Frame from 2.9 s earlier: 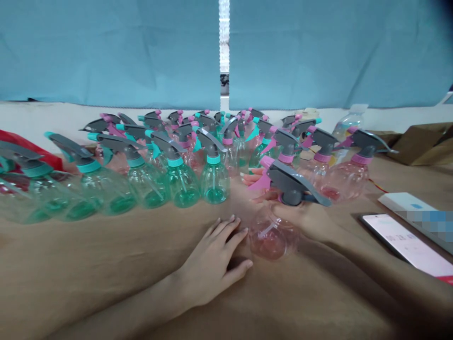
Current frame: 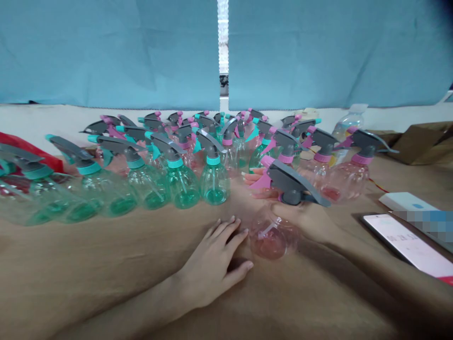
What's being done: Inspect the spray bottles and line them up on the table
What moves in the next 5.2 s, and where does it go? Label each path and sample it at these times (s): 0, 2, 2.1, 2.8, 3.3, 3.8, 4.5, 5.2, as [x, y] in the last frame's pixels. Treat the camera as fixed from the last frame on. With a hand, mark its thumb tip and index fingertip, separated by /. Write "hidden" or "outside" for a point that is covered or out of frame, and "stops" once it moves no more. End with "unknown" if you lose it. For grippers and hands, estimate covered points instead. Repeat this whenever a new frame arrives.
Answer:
pink spray bottle with grey trigger head: [279, 215] [281, 217] [279, 216] [278, 216] [277, 215] [282, 216] [277, 211] [274, 201]
right hand: [272, 206]/[261, 206] [273, 208]/[263, 206] [272, 207]/[263, 206] [267, 204]/[268, 203] [266, 203]/[268, 205] [276, 207]/[283, 215] [254, 198]/[258, 177] [273, 221]/[282, 199]

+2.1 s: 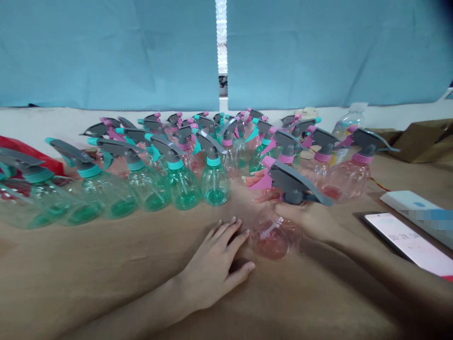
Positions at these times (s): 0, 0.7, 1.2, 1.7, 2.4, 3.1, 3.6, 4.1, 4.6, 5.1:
pink spray bottle with grey trigger head: [280, 216] [279, 217] [278, 215] [283, 217] [279, 211] [275, 201] [251, 178] [248, 172] stops
pink spray bottle with grey trigger head: [285, 160] [285, 160] [285, 160] [285, 160] [285, 160] [285, 160] [285, 160] [285, 160] [285, 160] [286, 169]
right hand: [274, 208]/[264, 206] [268, 204]/[269, 203] [268, 204]/[269, 205] [278, 207]/[284, 216] [255, 199]/[259, 177] [274, 222]/[283, 199] [242, 190]/[256, 173] [239, 180]/[253, 163] [293, 170]/[299, 162] [274, 165]/[287, 165]

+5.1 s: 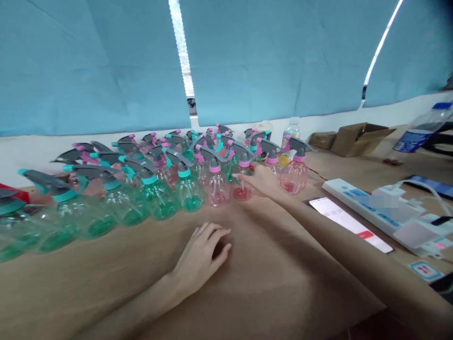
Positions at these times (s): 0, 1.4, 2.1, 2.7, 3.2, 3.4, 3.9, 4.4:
pink spray bottle with grey trigger head: [243, 176] [234, 250] [214, 225] [215, 222] [216, 222] [213, 223] stops
left hand: [226, 244]/[231, 235] [246, 285]/[234, 227] [216, 270]/[214, 229] [215, 265]/[216, 237] [216, 264]/[216, 237] stops
right hand: [236, 173]/[249, 172] [228, 251]/[222, 224] [211, 207]/[206, 193] [212, 207]/[209, 194] [216, 208]/[219, 208] stops

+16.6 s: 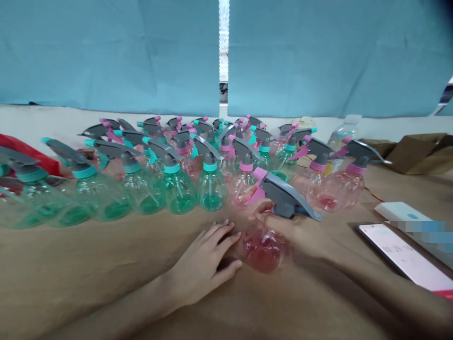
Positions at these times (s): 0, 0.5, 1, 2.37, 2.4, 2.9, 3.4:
pink spray bottle with grey trigger head: hidden [276, 229] [273, 227] [274, 226] [274, 226] [281, 222] [278, 216]

